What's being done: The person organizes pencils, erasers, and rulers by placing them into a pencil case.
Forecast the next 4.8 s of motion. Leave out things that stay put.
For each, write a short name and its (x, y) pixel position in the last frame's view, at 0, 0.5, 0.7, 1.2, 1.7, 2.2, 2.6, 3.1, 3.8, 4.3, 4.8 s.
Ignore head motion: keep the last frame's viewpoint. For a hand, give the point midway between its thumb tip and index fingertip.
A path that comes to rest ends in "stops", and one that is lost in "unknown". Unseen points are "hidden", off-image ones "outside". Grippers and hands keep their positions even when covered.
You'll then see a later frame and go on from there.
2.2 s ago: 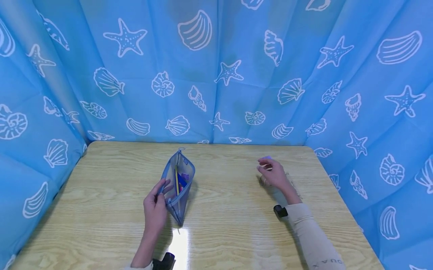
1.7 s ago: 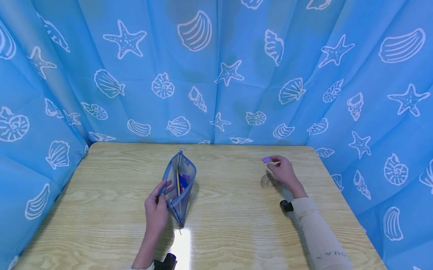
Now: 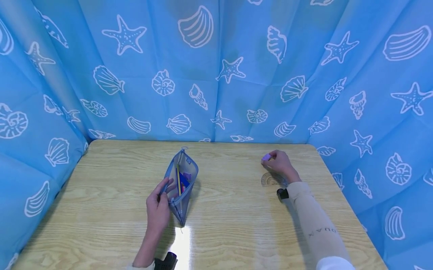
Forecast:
small purple eraser: (267, 157) (266, 155) (266, 155) (264, 160) (260, 164) (256, 168) (249, 171) (234, 176) (216, 174) (202, 168) (192, 169)
right hand: (267, 158) (267, 155) (267, 155) (265, 159) (262, 163) (258, 168) (251, 171) (236, 176) (218, 174) (205, 167) (195, 169)

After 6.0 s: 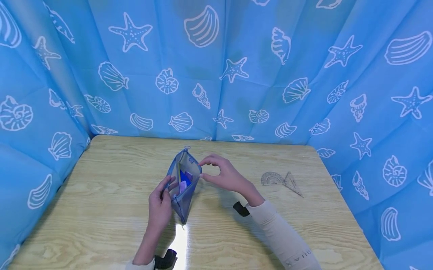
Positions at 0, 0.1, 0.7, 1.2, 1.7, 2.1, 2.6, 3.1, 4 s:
right hand: (204, 169) (209, 170) (231, 176) (248, 177) (267, 176) (273, 173) stops

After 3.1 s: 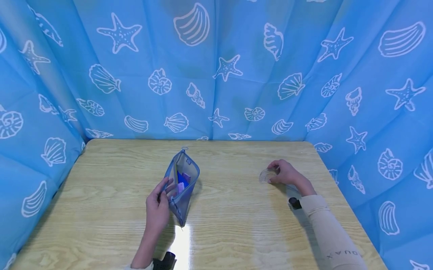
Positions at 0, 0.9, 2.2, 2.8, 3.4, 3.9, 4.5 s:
clear plastic protractor: (269, 175) (269, 174) (261, 173) (246, 176) (222, 171) (207, 166) (194, 162)
right hand: (269, 173) (270, 173) (262, 169) (249, 171) (225, 167) (212, 160) (199, 156)

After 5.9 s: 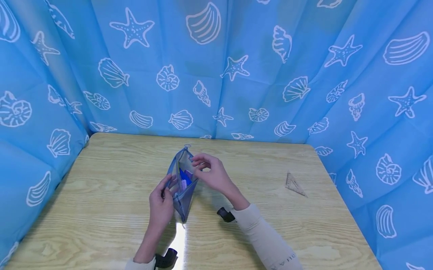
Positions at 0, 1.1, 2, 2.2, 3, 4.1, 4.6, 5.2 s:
clear plastic set square: (293, 184) (293, 184) (293, 184) (292, 181) (291, 185) (270, 180) (250, 178) (238, 179)
right hand: (198, 164) (276, 174) (291, 179) (291, 180) (290, 179) (274, 169) (254, 170) (242, 169)

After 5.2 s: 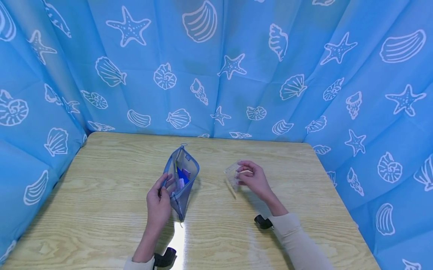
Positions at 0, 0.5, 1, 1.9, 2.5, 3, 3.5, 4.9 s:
blue mesh pencil case: (181, 182) (183, 182) (183, 182) (181, 184) (181, 183) (187, 183) (194, 181) (197, 188)
clear plastic set square: (234, 177) (223, 171) (201, 163) (180, 170) hidden hidden hidden hidden
left hand: (171, 178) (172, 178) (173, 178) (173, 179) (171, 179) (178, 177) (197, 175) (196, 169)
right hand: (240, 168) (229, 162) (209, 153) (189, 163) (206, 159) (236, 167) (252, 170) (254, 170)

